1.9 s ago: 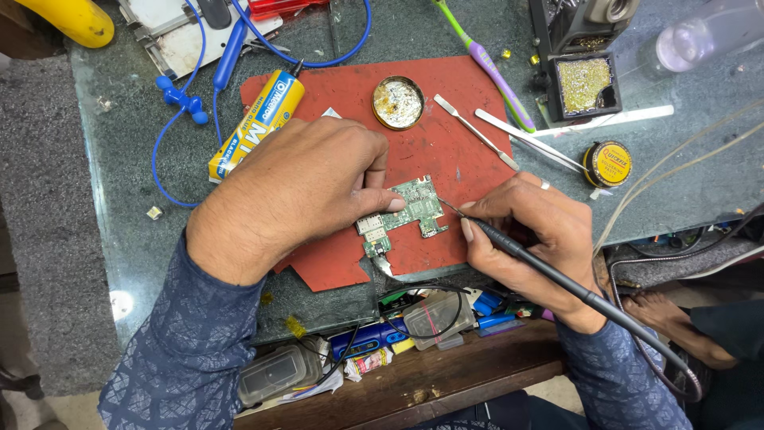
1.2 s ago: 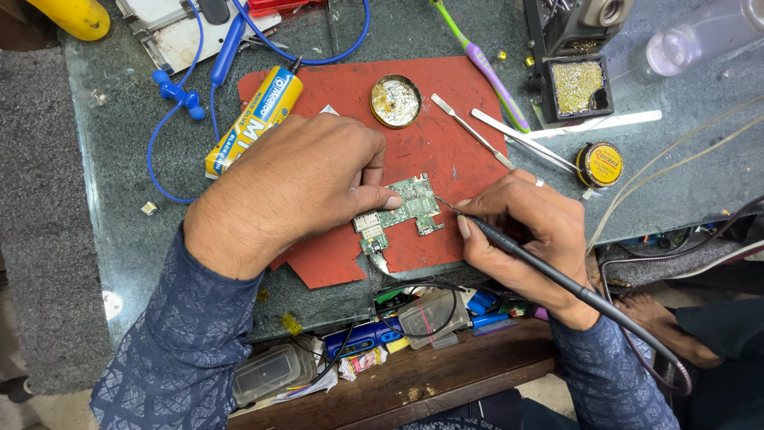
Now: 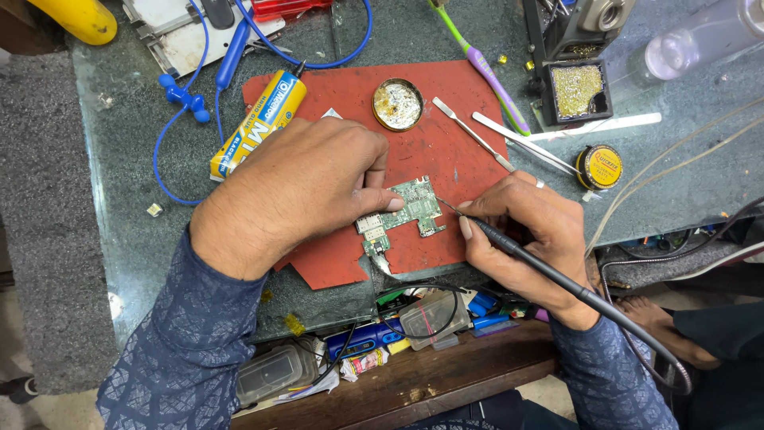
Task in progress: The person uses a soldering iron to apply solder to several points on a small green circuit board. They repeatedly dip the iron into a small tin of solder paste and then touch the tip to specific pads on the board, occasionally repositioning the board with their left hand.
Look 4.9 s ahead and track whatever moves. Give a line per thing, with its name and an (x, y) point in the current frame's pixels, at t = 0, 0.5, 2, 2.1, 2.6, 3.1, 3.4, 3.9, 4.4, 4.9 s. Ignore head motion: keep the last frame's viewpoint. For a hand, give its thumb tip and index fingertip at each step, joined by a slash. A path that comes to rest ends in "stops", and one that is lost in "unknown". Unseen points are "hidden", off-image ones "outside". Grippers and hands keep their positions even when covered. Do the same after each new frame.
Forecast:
right hand: (465, 221)/(472, 214) (467, 222)/(474, 214) (468, 219)/(476, 209) (467, 219)/(474, 209) (466, 219)/(476, 211) (478, 229)/(484, 224) (477, 231)/(479, 223) (474, 230)/(480, 225) (473, 230)/(479, 225) (475, 236)/(479, 226)

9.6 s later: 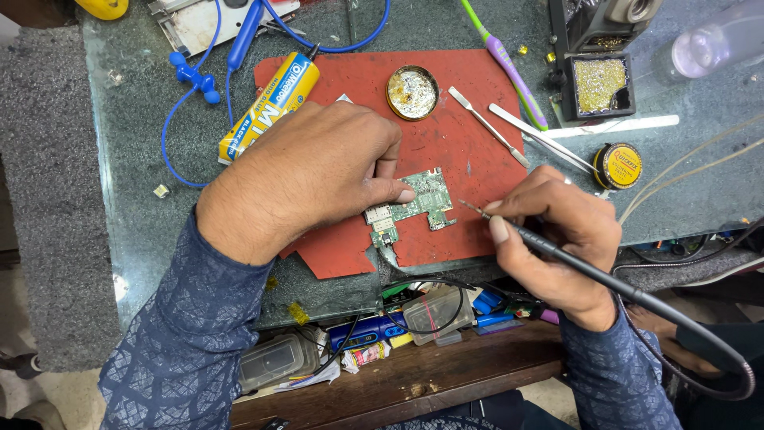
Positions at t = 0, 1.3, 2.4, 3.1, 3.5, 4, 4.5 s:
black soldering iron: (585, 269) (577, 232) (580, 224) (598, 249) (538, 281) (543, 272) (537, 265)
small green circuit board: (411, 201) (405, 198) (405, 198) (424, 184) (427, 161) stops
left hand: (402, 198)/(372, 173) outside outside/(706, 392) (405, 234)/(385, 167) (393, 236)/(388, 186) (382, 248)/(393, 205) (385, 247)/(397, 204)
right hand: (495, 220)/(503, 214) (502, 171)/(505, 158) (506, 175)/(512, 153) (511, 201)/(516, 193) (454, 240)/(460, 227) (448, 232)/(460, 218) (446, 225)/(460, 217)

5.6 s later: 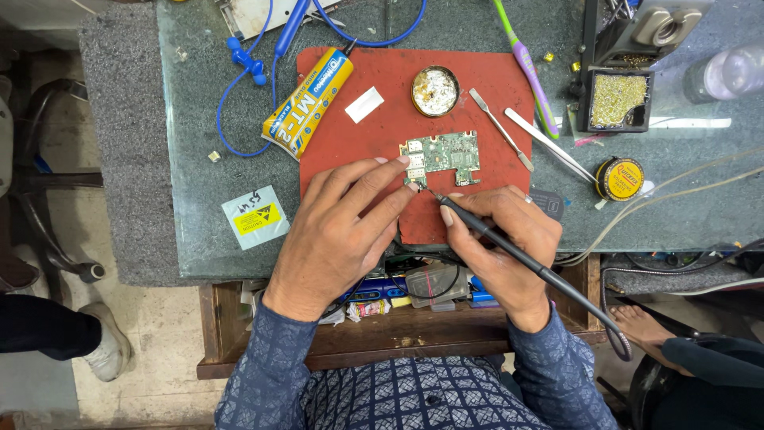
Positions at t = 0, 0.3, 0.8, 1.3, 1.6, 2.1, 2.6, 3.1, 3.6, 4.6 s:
black soldering iron: (519, 256) (519, 255) (519, 253) (521, 253) (524, 247) (525, 244) (506, 164) (498, 149) (496, 270) (502, 249)
left hand: (391, 222)/(408, 189) (393, 222)/(408, 190) (393, 218)/(407, 188) (392, 212)/(405, 188) (393, 200)/(402, 174) (405, 188)/(401, 155) (422, 184)/(417, 138) (421, 187)/(413, 145) (404, 203)/(399, 156) (389, 204)/(368, 152)
right hand: (448, 208)/(462, 208) (449, 210)/(460, 208) (448, 209)/(460, 207) (448, 207)/(458, 200) (453, 198)/(462, 191) (467, 192)/(470, 181) (498, 167)/(499, 157) (481, 147)/(470, 129) (460, 215)/(469, 198) (469, 203)/(476, 191)

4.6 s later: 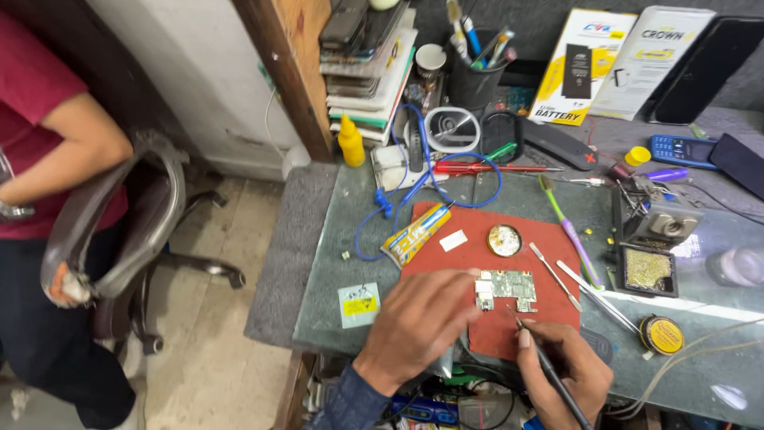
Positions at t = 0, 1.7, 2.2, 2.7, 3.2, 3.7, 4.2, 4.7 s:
black soldering iron: (556, 383) (558, 397) (557, 401) (559, 405) (556, 408) (546, 406) stops
right hand: (525, 334)/(531, 325) (518, 333)/(524, 324) (516, 333)/(523, 324) (516, 331)/(526, 323) (509, 338)/(518, 333) (500, 342)/(511, 337) (497, 337)/(508, 335) (498, 336)/(509, 336)

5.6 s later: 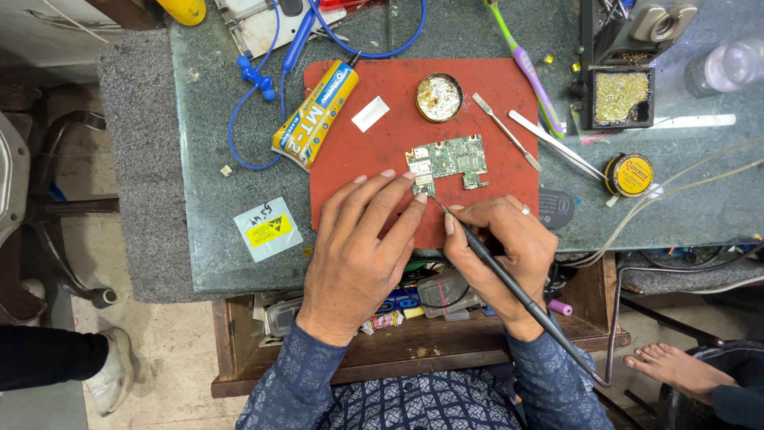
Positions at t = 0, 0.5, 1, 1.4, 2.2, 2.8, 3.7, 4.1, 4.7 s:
black soldering iron: (507, 281) (508, 283) (508, 278) (533, 263) stops
right hand: (449, 218)/(461, 216) (449, 218)/(460, 216) (452, 218)/(462, 215) (467, 215)/(473, 200) (459, 214)/(469, 209) (460, 218)/(470, 211) (459, 211)/(469, 206) stops

